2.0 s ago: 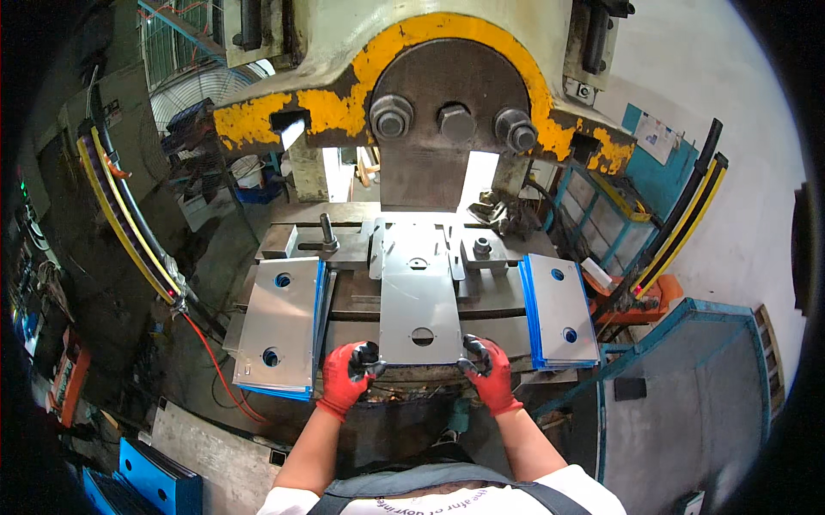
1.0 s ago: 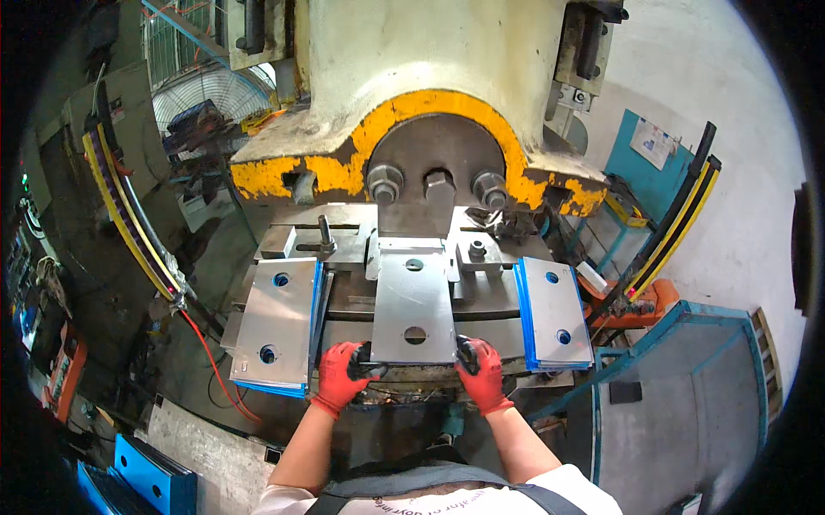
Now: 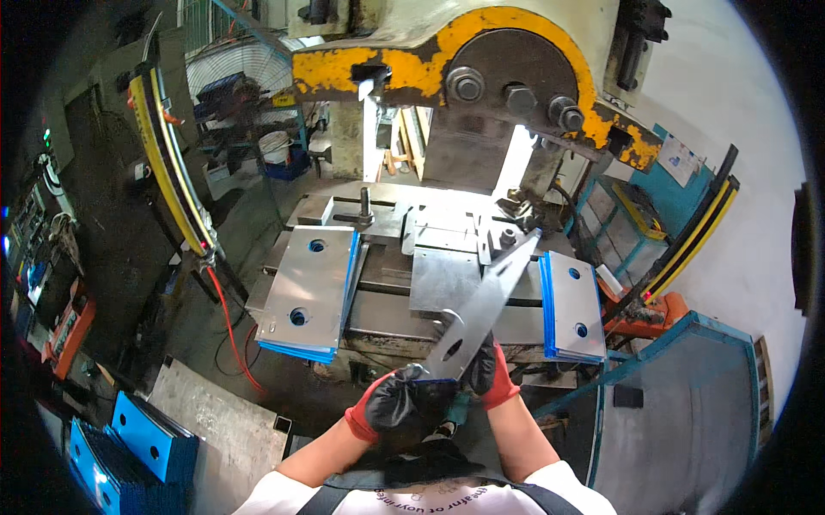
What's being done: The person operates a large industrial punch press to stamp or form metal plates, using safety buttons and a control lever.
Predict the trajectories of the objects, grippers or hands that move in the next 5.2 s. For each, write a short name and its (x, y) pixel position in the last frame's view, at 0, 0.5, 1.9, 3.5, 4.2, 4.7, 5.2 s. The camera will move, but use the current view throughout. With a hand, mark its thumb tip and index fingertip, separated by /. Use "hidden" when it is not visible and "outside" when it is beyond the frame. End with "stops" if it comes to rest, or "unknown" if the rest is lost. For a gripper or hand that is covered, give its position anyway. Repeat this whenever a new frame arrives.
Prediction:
two-hole metal plate with blue backing: (480, 310) (364, 296) (307, 285) stops
two-hole metal plate with blue backing: (576, 304) (576, 304) (576, 304) (572, 289) (445, 286) stops
left hand: (402, 367)/(424, 368) (325, 362)/(318, 354) (257, 332)/(256, 351) (402, 386)/(401, 376) (406, 347)/(401, 316) (395, 346)/(391, 314) (397, 347)/(391, 317)
right hand: (485, 330)/(464, 319) (396, 331)/(420, 287) (527, 344)/(551, 330) (608, 337)/(605, 334) (474, 353)/(479, 332) (474, 351)/(487, 322) (474, 354)/(486, 327)

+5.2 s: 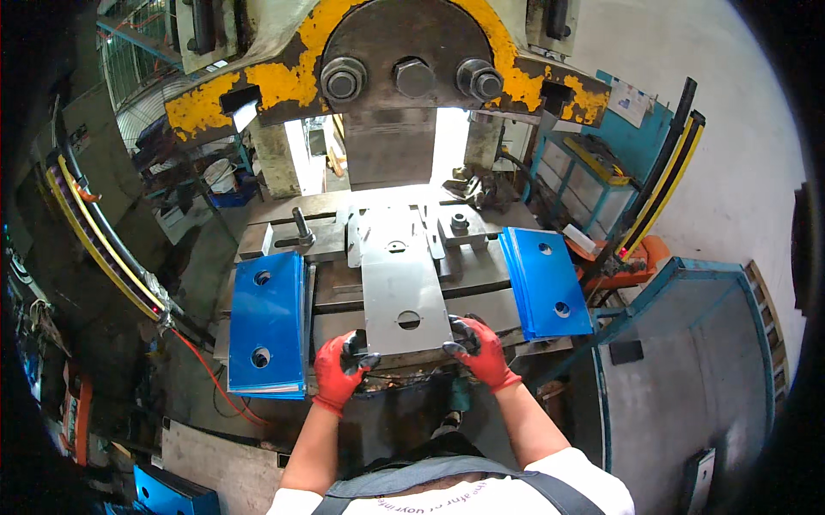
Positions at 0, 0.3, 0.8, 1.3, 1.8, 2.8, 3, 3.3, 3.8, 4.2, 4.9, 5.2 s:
two-hole metal plate with blue backing: (402, 287) (402, 286) (403, 287) (402, 286) (401, 286) (442, 362) (435, 367) (432, 291) (401, 292) (400, 286) stops
left hand: (370, 363)/(355, 335) (371, 363)/(355, 335) (373, 362)/(355, 336) (367, 368)/(354, 335) (375, 368)/(356, 335) (333, 369)/(344, 362) (317, 347)/(344, 340) (361, 355)/(380, 344) (383, 370)/(368, 338) (370, 361)/(352, 330) stops
right hand: (452, 352)/(457, 322) (451, 352)/(456, 323) (450, 351)/(455, 323) (449, 350)/(455, 324) (451, 346)/(456, 323) (513, 297)/(485, 292) (505, 311)/(484, 302) (499, 331)/(488, 316) (459, 352)/(460, 331) (453, 347)/(467, 312) stops

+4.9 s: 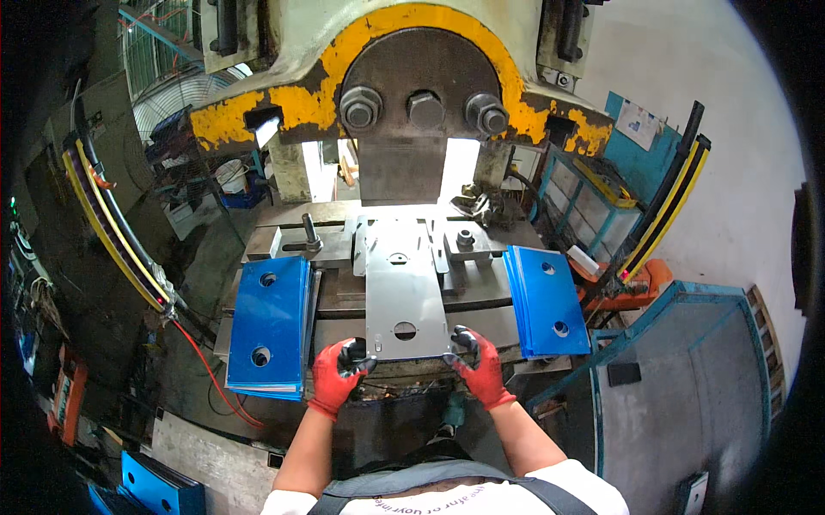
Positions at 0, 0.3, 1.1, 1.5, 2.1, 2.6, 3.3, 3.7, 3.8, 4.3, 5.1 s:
two-hole metal plate with blue backing: (404, 296) (404, 295) (403, 297) (404, 295) (280, 308) (266, 318) stops
two-hole metal plate with blue backing: (552, 301) (552, 301) (552, 301) (552, 301) (552, 301) (552, 301) (574, 290) (437, 301) (416, 317) (406, 312) (403, 298)
left hand: (366, 367)/(353, 341) (368, 368)/(353, 342) (372, 373)/(353, 340) (374, 350)/(379, 342) (233, 371)/(237, 360) (227, 378)/(212, 353) (359, 397)/(363, 367) (386, 364)/(399, 356) (378, 360)/(388, 357) (372, 340)/(380, 342) (365, 374)/(357, 341)
right hand: (449, 361)/(463, 330) (448, 361)/(463, 330) (453, 356)/(461, 332) (453, 353)/(461, 330) (453, 353)/(461, 331) (509, 340)/(529, 319) (596, 328)/(600, 320) (455, 371)/(445, 351) (417, 395)/(405, 375) (438, 383)/(448, 349) (442, 365)/(458, 330)

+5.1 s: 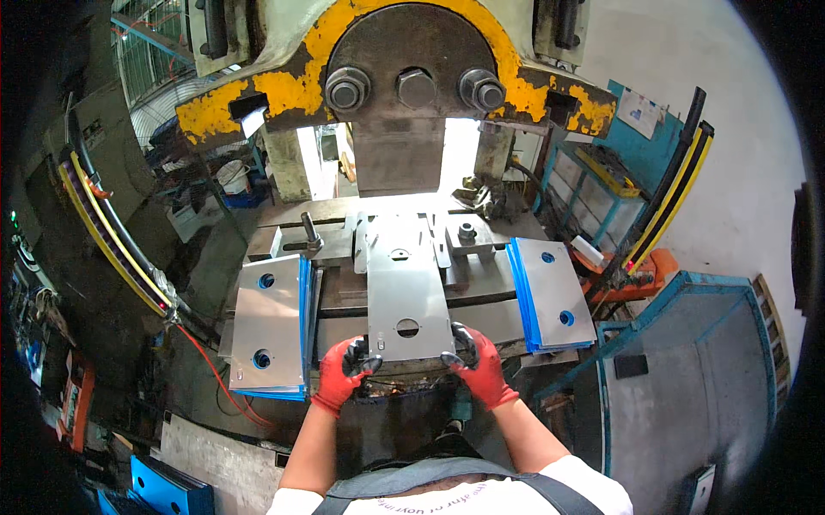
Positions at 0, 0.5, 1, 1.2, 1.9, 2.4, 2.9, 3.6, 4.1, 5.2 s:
two-hole metal plate with blue backing: (406, 294) (406, 295) (408, 293) (405, 295) (408, 292) (408, 292) (406, 291) (412, 309) (437, 377) (409, 291)
left hand: (370, 371)/(361, 339) (373, 372)/(363, 342) (376, 372)/(366, 344) (377, 374)/(365, 345) (374, 371)/(364, 345) (375, 371)/(364, 343) (376, 368)/(363, 341) (355, 369)/(358, 358) (326, 352)/(355, 353) (369, 365)/(355, 336)
right hand: (446, 361)/(462, 326) (456, 362)/(460, 331) (456, 361)/(460, 332) (454, 362)/(459, 332) (454, 360)/(460, 332) (455, 361)/(460, 333) (456, 351)/(460, 330) (475, 331)/(476, 316) (510, 336)/(493, 325) (461, 356)/(467, 321)

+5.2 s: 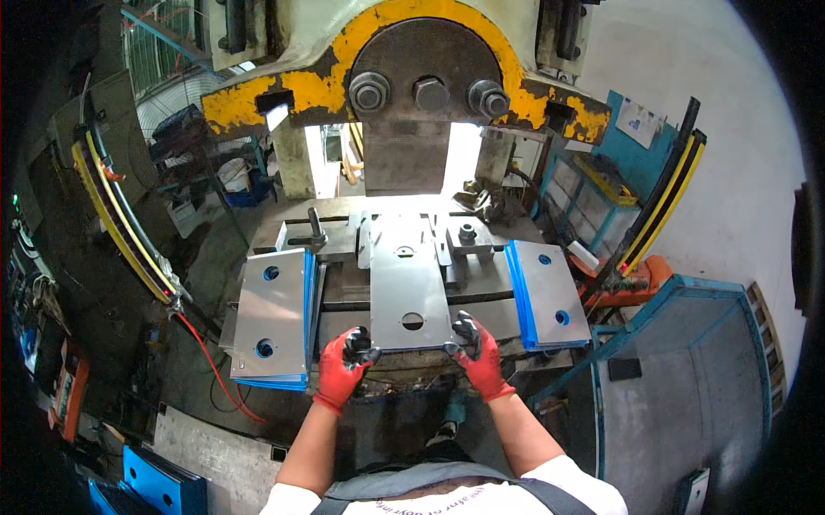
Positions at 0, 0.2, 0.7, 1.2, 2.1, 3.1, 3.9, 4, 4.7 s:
two-hole metal plate with blue backing: (409, 288) (408, 288) (408, 289) (408, 288) (408, 290) (428, 308) (268, 308) (269, 307) (274, 313)
left hand: (368, 359)/(355, 331) (371, 359)/(356, 334) (373, 363)/(358, 336) (371, 362)/(358, 338) (380, 370)/(361, 335) (361, 387)/(380, 376) (252, 370)/(245, 344) (246, 359)/(242, 337) (235, 373)/(255, 369)
right hand: (458, 353)/(465, 318) (459, 350)/(464, 321) (453, 353)/(461, 325) (452, 352)/(461, 325) (455, 342)/(461, 322) (416, 343)/(412, 317) (364, 382)/(366, 342) (374, 381)/(375, 342) (434, 375)/(436, 345)

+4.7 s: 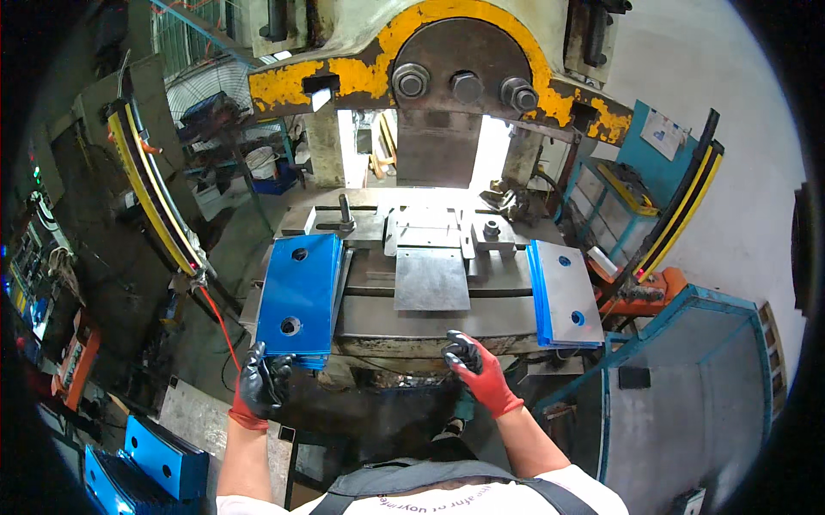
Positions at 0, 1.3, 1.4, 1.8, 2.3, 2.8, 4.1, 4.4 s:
two-hole metal plate with blue backing: (569, 292) (574, 285) (576, 281) (483, 282) (434, 283) stops
left hand: (254, 348)/(275, 345) (383, 386)/(398, 387) (386, 383)/(401, 384) (405, 352)/(412, 340) (396, 352)/(389, 319) (392, 344)/(381, 315) stops
right hand: (451, 364)/(455, 335) (615, 315)/(616, 316) (616, 312)/(616, 312) (526, 331)/(529, 323) (467, 350)/(474, 328) (462, 353)/(476, 324) (472, 348)/(480, 322) (471, 349)/(479, 323)

